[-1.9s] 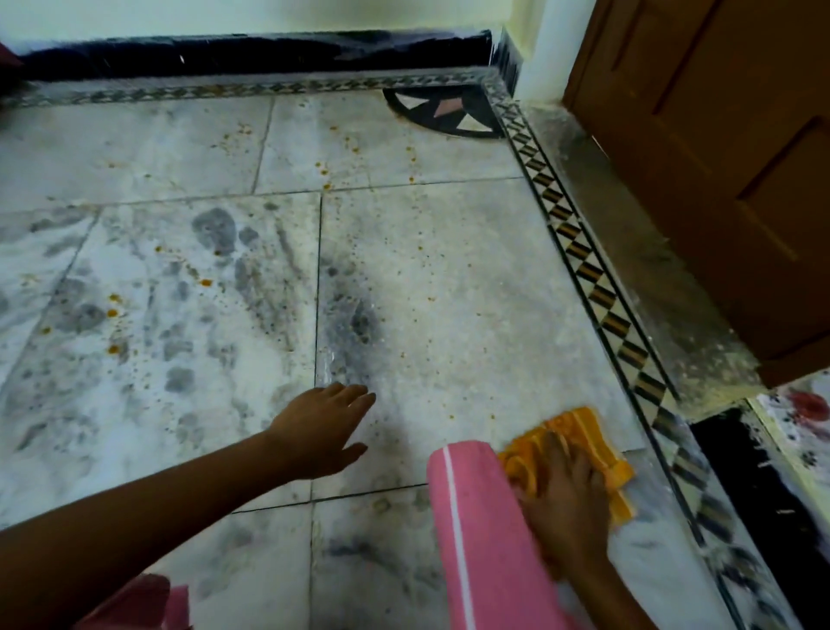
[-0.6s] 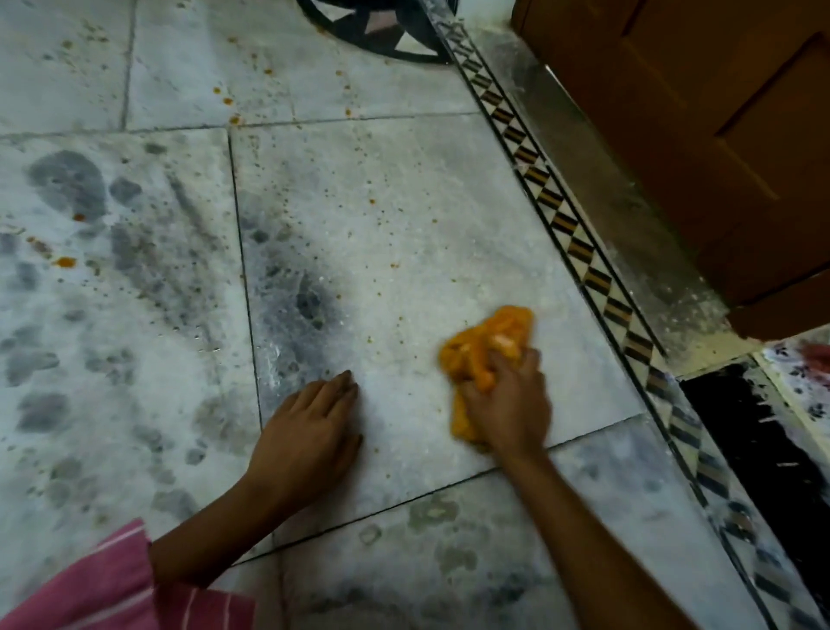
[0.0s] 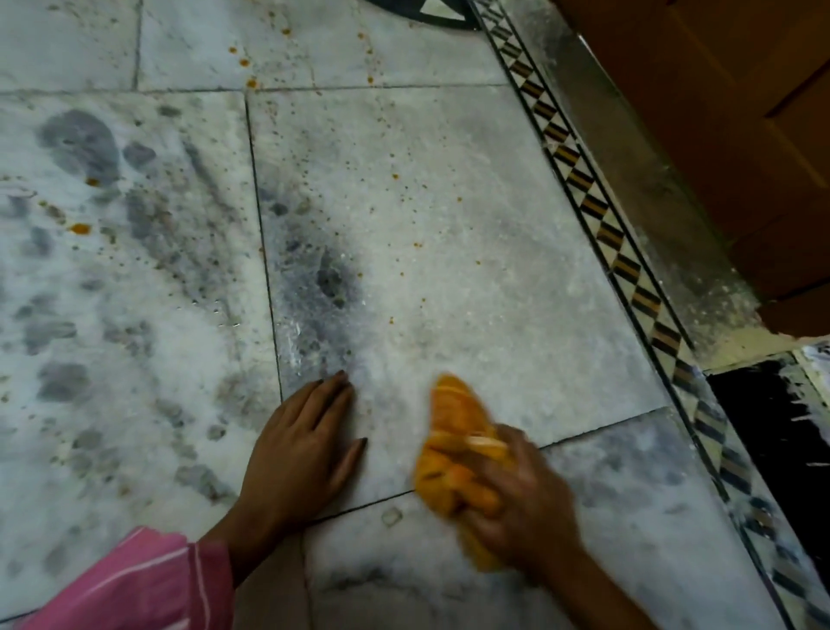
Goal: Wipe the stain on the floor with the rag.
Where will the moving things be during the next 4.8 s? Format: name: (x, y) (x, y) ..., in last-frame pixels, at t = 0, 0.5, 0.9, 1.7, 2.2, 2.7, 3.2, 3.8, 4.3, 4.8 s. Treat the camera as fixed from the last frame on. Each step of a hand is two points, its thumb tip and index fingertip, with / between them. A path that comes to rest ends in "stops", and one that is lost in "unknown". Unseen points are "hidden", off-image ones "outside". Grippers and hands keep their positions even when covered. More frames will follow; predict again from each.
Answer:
orange rag: (460, 461) (455, 451) (356, 414) (446, 387) (370, 395) (390, 400) (479, 344) (521, 253) (507, 219) (479, 214)
left hand: (362, 441)/(341, 394) (308, 425)/(304, 390) (280, 426)/(275, 393) (267, 429)/(270, 386) (270, 427)/(271, 384) (245, 320)/(262, 275) (345, 324)/(337, 307) (361, 296)/(352, 281) (353, 266)/(338, 253) (336, 247)/(321, 237)
right hand: (455, 514)/(452, 440) (447, 495)/(448, 427) (353, 459)/(353, 397) (451, 419)/(440, 364) (442, 372)/(371, 334) (431, 464)/(390, 408) (487, 366)/(458, 331) (522, 293)/(511, 238) (507, 248)/(500, 206) (488, 246)/(477, 202)

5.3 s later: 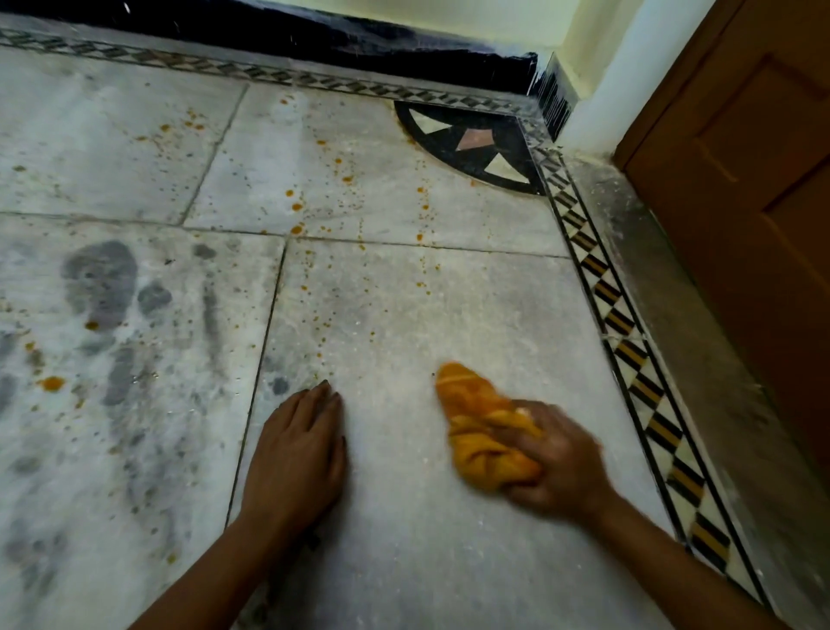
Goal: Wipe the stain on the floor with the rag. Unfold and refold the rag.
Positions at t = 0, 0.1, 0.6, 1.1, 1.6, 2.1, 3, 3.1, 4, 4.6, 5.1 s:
orange rag: (488, 433) (533, 363) (506, 394) (378, 333) (325, 263) (363, 249) (268, 402) (356, 423) (320, 329) (260, 502) outside
left hand: (340, 437)/(330, 410) (344, 432)/(334, 406) (345, 414)/(341, 385) (311, 418)/(298, 391) (272, 461)/(262, 439) (252, 475)/(255, 448) (242, 494)/(241, 464) (247, 514)/(242, 478) (237, 602)/(231, 559) outside outside
right hand: (492, 472)/(486, 409) (523, 392)/(536, 347) (519, 431)/(495, 370) (379, 381)/(373, 327) (317, 300)/(325, 260) (338, 279)/(355, 255) (283, 452)/(259, 387) (368, 468)/(342, 404) (305, 377)/(317, 326) (218, 504)/(212, 432) outside

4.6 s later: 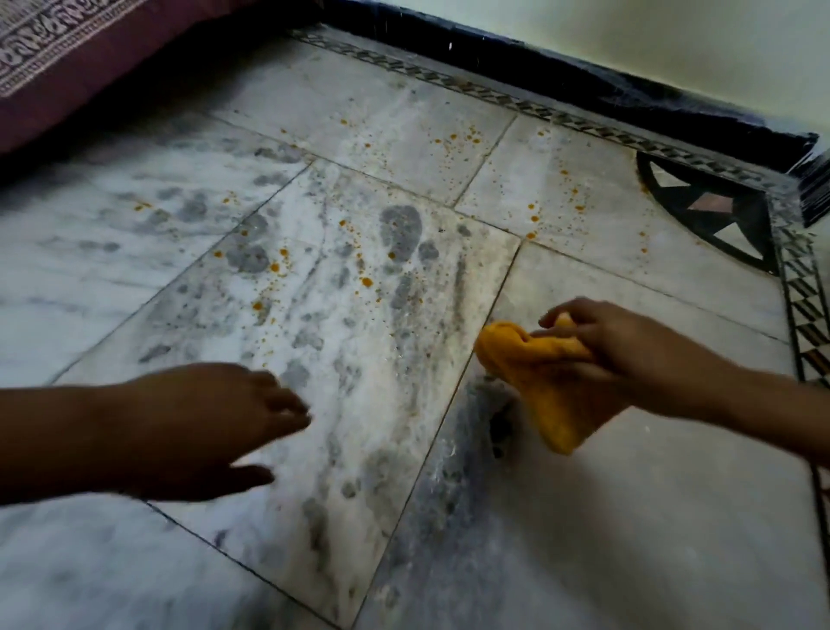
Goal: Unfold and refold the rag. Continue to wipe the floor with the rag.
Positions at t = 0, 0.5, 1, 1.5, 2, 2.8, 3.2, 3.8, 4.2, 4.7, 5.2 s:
orange rag: (555, 379) (397, 373) (385, 279) (349, 263) (323, 252) (325, 307) (307, 196) (339, 362) (331, 444) (408, 395) (390, 392)
left hand: (295, 463)/(310, 424) (383, 308)/(392, 305) (385, 229)/(386, 198) (275, 122)/(310, 130) (294, 57)/(318, 36) (265, 264)/(277, 260) (232, 147)/(237, 143) (288, 349)/(302, 309) (261, 472)/(282, 438) (242, 467)/(258, 434) (219, 463)/(238, 429)
right hand: (549, 364)/(524, 333) (436, 326)/(437, 277) (373, 102)/(379, 195) (412, 158)/(414, 128) (361, 120)/(331, 99) (359, 223)/(345, 241) (293, 278)/(329, 224) (364, 331)/(382, 311) (352, 403)/(384, 366) (371, 403)/(401, 376) (343, 408)/(385, 369)

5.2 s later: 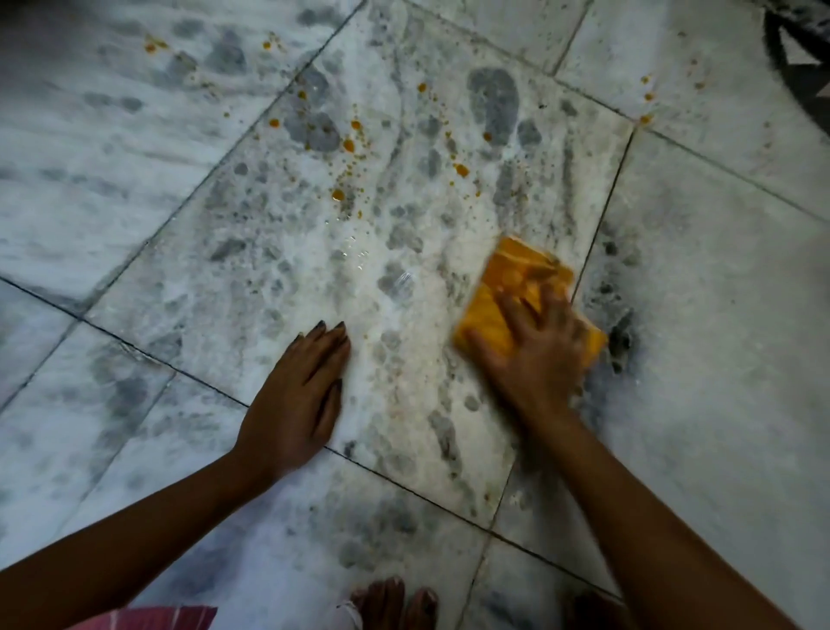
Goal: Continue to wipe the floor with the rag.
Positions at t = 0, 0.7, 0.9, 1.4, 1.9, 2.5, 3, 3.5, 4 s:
orange rag: (521, 305) (469, 291) (590, 389) (528, 309) (511, 202) (558, 205) (552, 157) (512, 111) (500, 121)
left hand: (336, 378)/(344, 341) (389, 320)/(391, 279) (403, 305)/(407, 275) (452, 251)/(447, 235) (463, 235)/(447, 218) (503, 221)/(481, 218) (480, 231)/(464, 221) (445, 232)/(426, 223) (424, 258)/(415, 250)
right hand: (471, 322)/(504, 279) (437, 340)/(449, 288) (557, 443)/(572, 389) (509, 363)/(516, 304) (492, 243)/(498, 199) (551, 248)/(548, 201) (533, 197)/(534, 149) (486, 144)/(493, 103) (465, 155)/(481, 116)

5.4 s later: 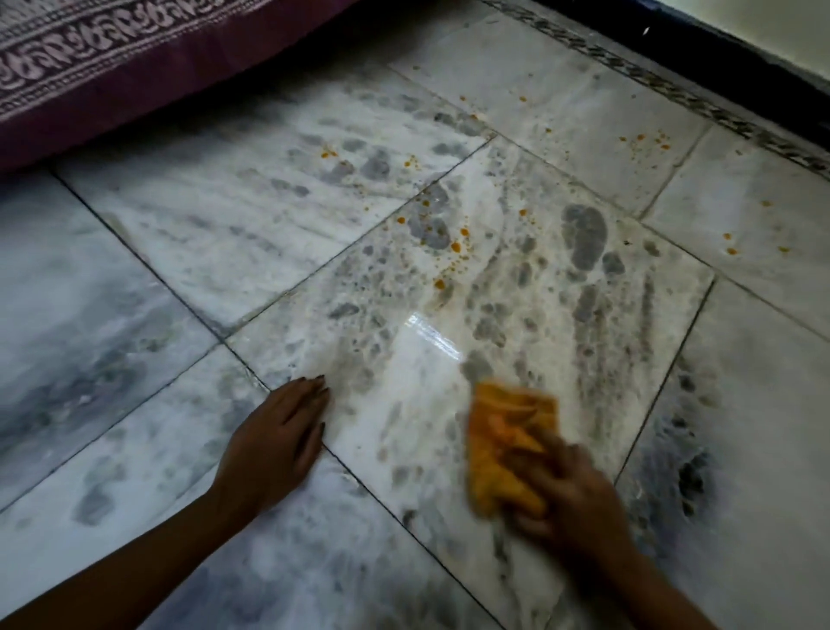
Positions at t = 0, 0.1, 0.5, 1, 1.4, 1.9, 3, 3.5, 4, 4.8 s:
orange rag: (511, 446) (538, 361) (458, 438) (372, 396) (483, 337) (527, 339) (575, 212) (605, 220) (682, 265) (603, 188)
left hand: (321, 416)/(321, 390) (323, 413)/(327, 386) (314, 374)/(316, 352) (309, 371)/(317, 349) (363, 337)/(354, 315) (397, 312)/(390, 290) (451, 321)/(438, 309) (485, 301)/(469, 305) (528, 293)/(508, 301) (506, 300)/(493, 292)
right hand: (504, 508)/(498, 447) (513, 404)/(523, 356) (454, 505)/(443, 445) (378, 454)/(365, 405) (531, 315)/(498, 253) (534, 358)/(519, 323) (546, 215)/(558, 202) (585, 230)/(595, 215) (669, 282)/(676, 263) (575, 186)/(592, 171)

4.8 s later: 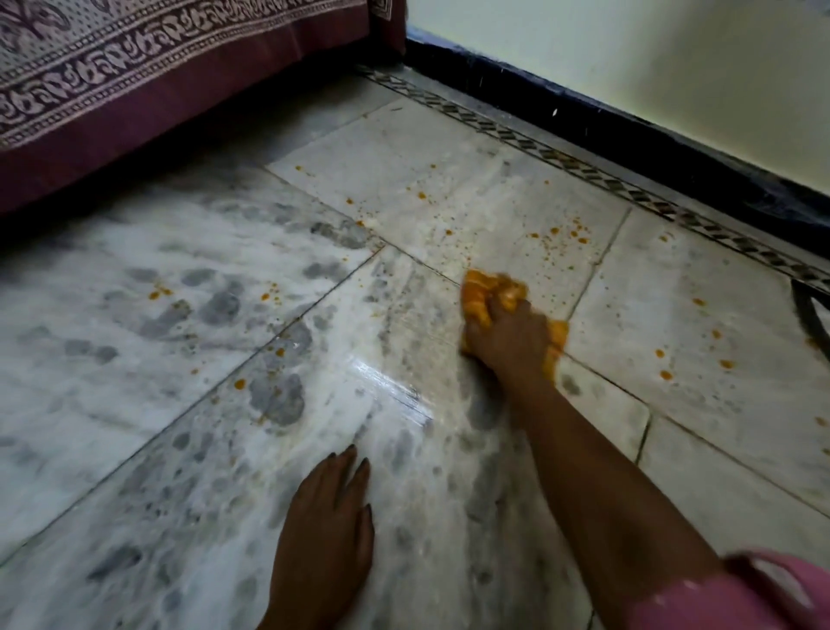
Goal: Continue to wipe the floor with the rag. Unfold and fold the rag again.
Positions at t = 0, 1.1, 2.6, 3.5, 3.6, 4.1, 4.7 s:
orange rag: (504, 312) (591, 371) (393, 358) (30, 210) (75, 165) outside outside
left hand: (365, 508)/(362, 477) (393, 503)/(383, 470) (125, 596)/(188, 496) (39, 137)/outside (24, 105)/(80, 25) outside outside
right hand: (471, 311)/(492, 288) (564, 380)/(586, 356) (364, 382)/(364, 347) outside outside outside outside/(18, 274)

